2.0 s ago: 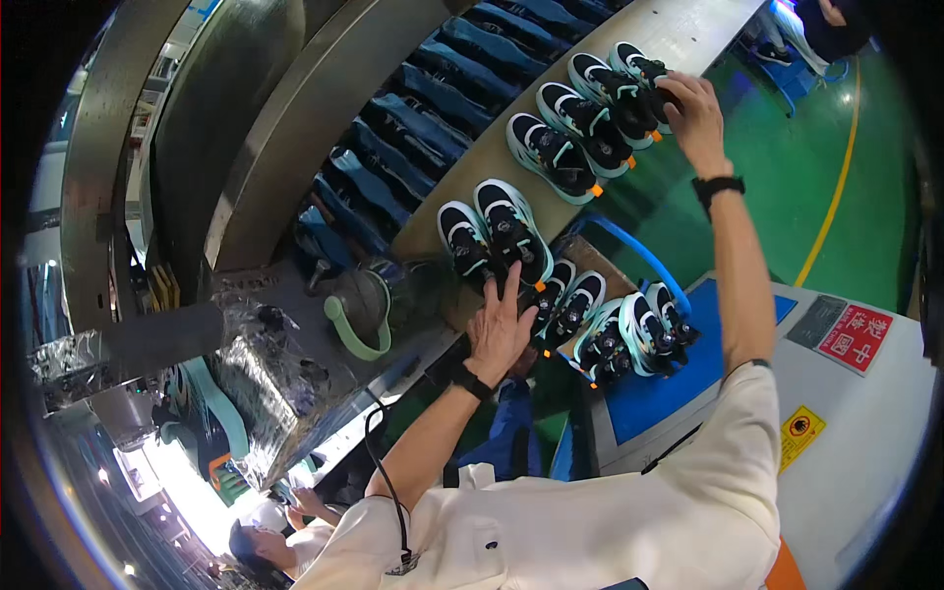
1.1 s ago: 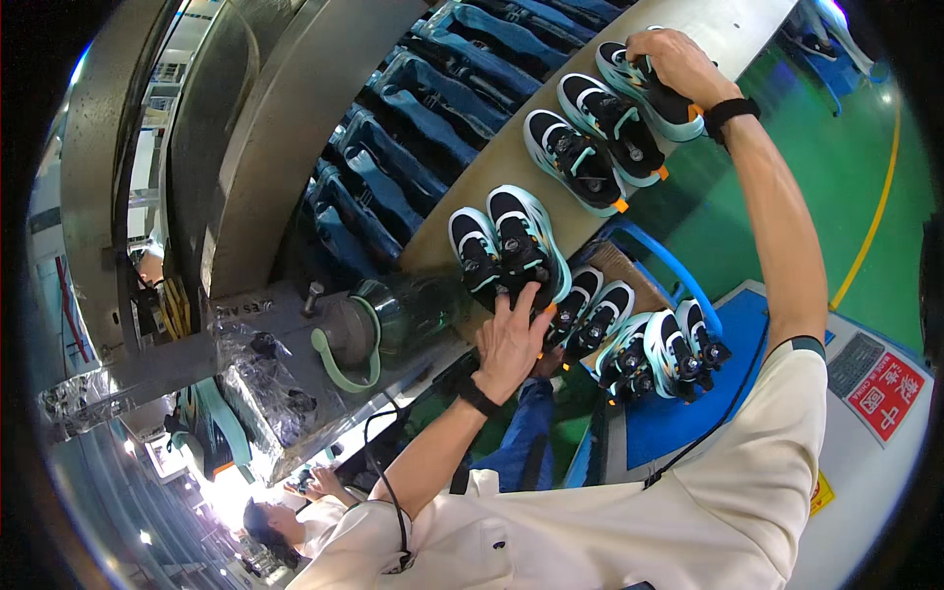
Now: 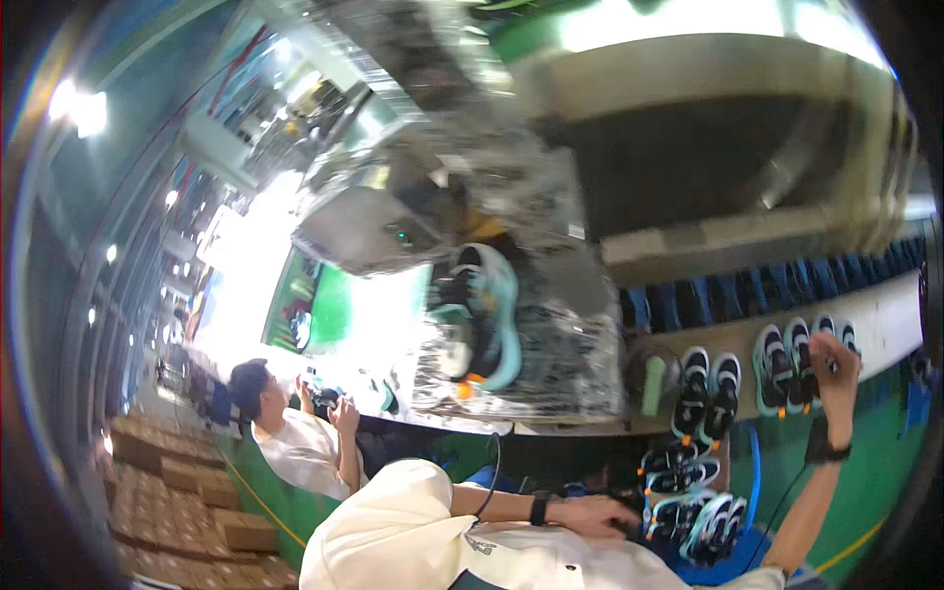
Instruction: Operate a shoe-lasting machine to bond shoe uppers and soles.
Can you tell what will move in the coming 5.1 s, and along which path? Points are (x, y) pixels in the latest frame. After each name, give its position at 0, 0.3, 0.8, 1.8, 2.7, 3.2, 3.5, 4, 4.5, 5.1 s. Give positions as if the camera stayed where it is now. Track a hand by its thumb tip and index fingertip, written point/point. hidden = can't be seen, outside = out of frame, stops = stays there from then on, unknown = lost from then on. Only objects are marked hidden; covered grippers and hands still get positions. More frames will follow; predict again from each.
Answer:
black and mint sneaker with orange heel tab: hidden (453, 48) (453, 48) (447, 500) (601, 530) (738, 507) (784, 466) (794, 446) (779, 375) (767, 362)
black and mint sneaker with orange heel tab: (771, 369) (771, 369) (771, 369) (771, 369) (771, 369) (771, 369) (772, 373) (770, 367) (753, 388) (757, 393)
left hand: (617, 542)/(642, 519) (500, 505)/(531, 490) (380, 395)/(407, 396) (394, 459)/(443, 502) (591, 512)/(598, 545) (729, 492)/(716, 494) (785, 375)/(786, 354) (786, 341)/(785, 339) (748, 383)/(761, 374) (771, 410)/(800, 388)
right hand: (821, 353)/(819, 337) (681, 334)/(707, 293) (400, 73)/(417, 51) (378, 497)/(374, 466) (643, 533)/(641, 541) (770, 502)/(779, 482) (812, 472)/(821, 447) (825, 452)/(833, 427) (810, 386)/(805, 363) (804, 373)/(807, 347)

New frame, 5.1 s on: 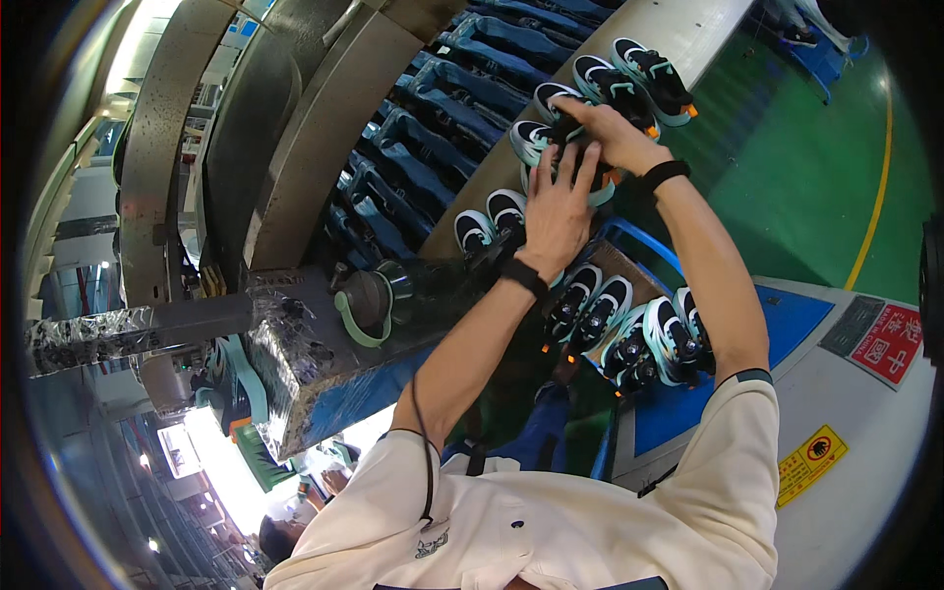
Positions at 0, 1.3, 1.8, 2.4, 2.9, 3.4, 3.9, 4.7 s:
black and mint sneaker with orange heel tab: (558, 156) (540, 183) (345, 326) hidden hidden hidden hidden hidden
black and mint sneaker on a last: (233, 381) (233, 381) (233, 381) (233, 378) (241, 487) outside outside outside
black and mint sneaker with orange heel tab: (549, 199) (516, 235) (516, 235) hidden hidden hidden hidden hidden
left hand: (580, 201)/(582, 152) (601, 220)/(599, 186) (398, 519)/(425, 493) (271, 473)/(271, 449) (241, 492)/(236, 458) outside outside outside
right hand: (596, 130)/(568, 106) (590, 140)/(586, 132) unknown

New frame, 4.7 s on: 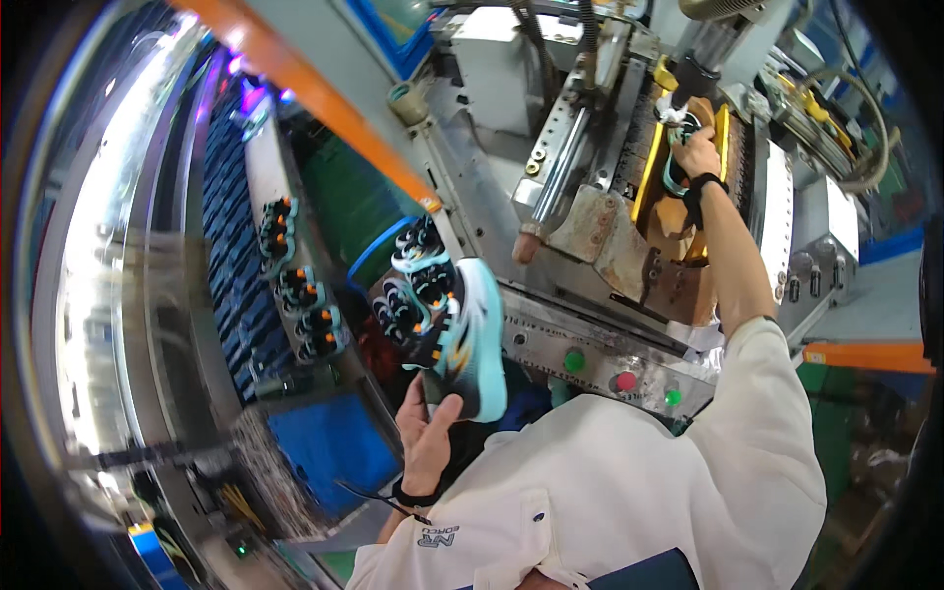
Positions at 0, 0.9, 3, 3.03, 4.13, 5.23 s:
black and mint sneaker on a last: (462, 339) (415, 575) hidden hidden hidden (431, 587)
left hand: (458, 396)/(446, 363) (426, 556)/(429, 554) (300, 514)/(281, 514) (299, 514)/(278, 513) (596, 391)/(595, 369) (509, 480)/(494, 467)
right hand: (678, 144)/(704, 136) (508, 291)/(507, 283) (551, 320)/(553, 312) (552, 324)/(552, 313) unknown

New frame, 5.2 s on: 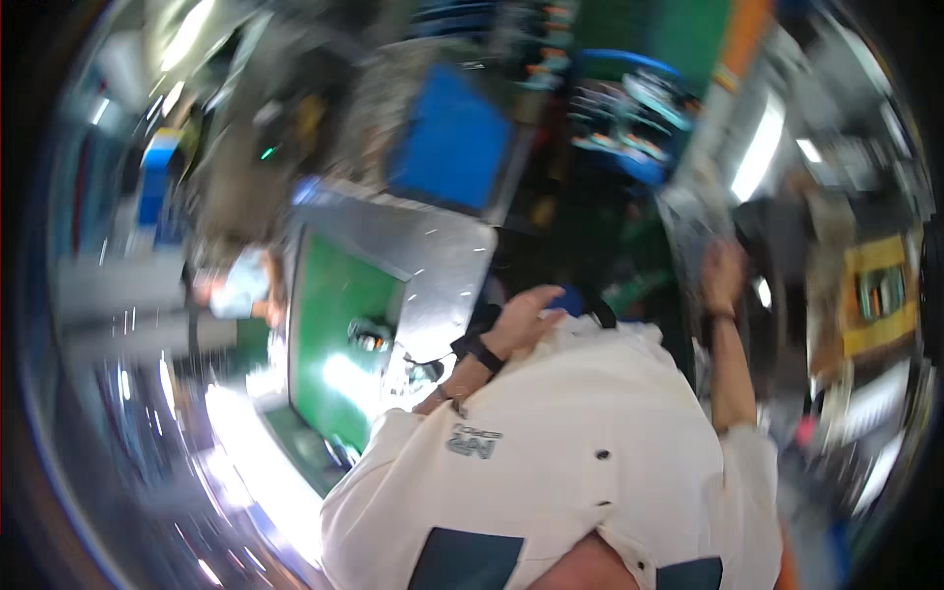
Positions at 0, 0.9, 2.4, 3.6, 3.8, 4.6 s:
black sneaker with lime and blue sole: hidden (182, 127) (349, 161) (495, 134) (500, 157) (479, 171)
left hand: (564, 315)/(562, 292) (390, 155)/(376, 133) (342, 156)/(415, 130) (488, 128)/(573, 109) (447, 162)/(512, 124) (439, 211)/(475, 171)
right hand: (714, 250)/(716, 245) (181, 139)/(161, 148) outside (632, 388)/(667, 373) (501, 348)/(601, 283) (501, 283)/(557, 207)

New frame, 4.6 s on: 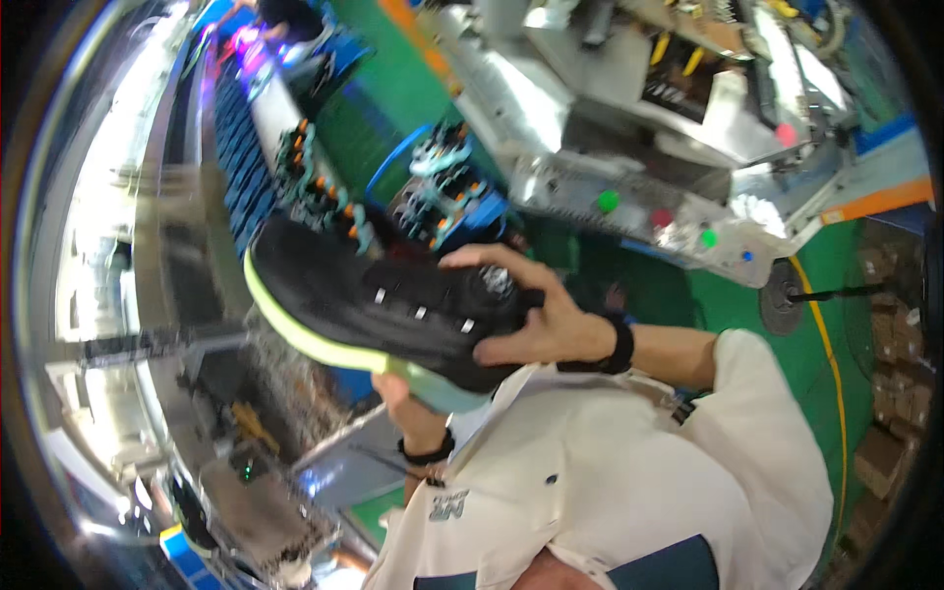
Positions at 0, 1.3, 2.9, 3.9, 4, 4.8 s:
black sneaker with lime and blue sole: (386, 313) (479, 255) (802, 53) (669, 48) stops
black and mint sneaker on a last: hidden hidden (698, 45) (457, 195) (459, 195) (488, 194)
left hand: (394, 369)/(387, 322) (439, 312)/(466, 253) (690, 38)/(686, 37) (445, 236)/(436, 224) (447, 235)/(438, 223) (484, 234)/(468, 224)
right hand: (483, 353)/(450, 264) (560, 328)/(568, 211) (814, 45)/(823, 48) outside outside (634, 96)/(635, 94)

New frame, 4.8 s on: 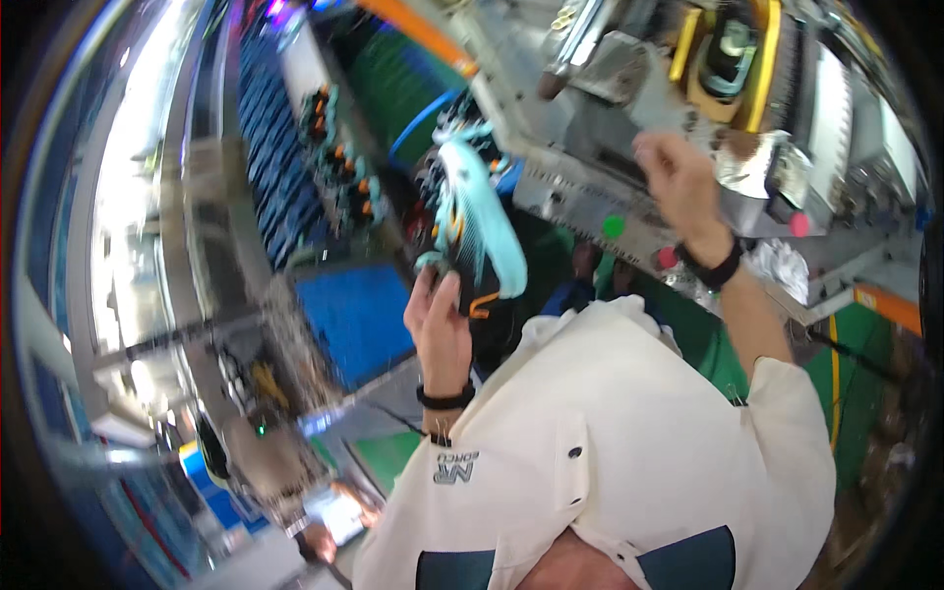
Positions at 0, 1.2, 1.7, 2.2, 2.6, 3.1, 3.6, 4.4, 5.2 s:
black and mint sneaker on a last: (472, 224) (407, 463) (389, 470) (389, 470) hidden hidden hidden hidden hidden
black sneaker with lime and blue sole: hidden (216, 443) (216, 443) (189, 462) (377, 321) (847, 219) (904, 225) (731, 52) (731, 43)
black and mint sneaker on a last: hidden hidden hidden hidden hidden hidden (749, 24) (456, 105) (471, 169)
left hand: (454, 280)/(446, 259) (404, 470)/(409, 473) (396, 430)/(392, 436) (312, 468)/(310, 427) (335, 388)/(375, 351) (838, 214)/(820, 163) (767, 61)/(733, 21) (444, 164)/(436, 138) (460, 219)/(455, 201)
right hand: (657, 129)/(660, 124) (192, 411)/(187, 430) unknown

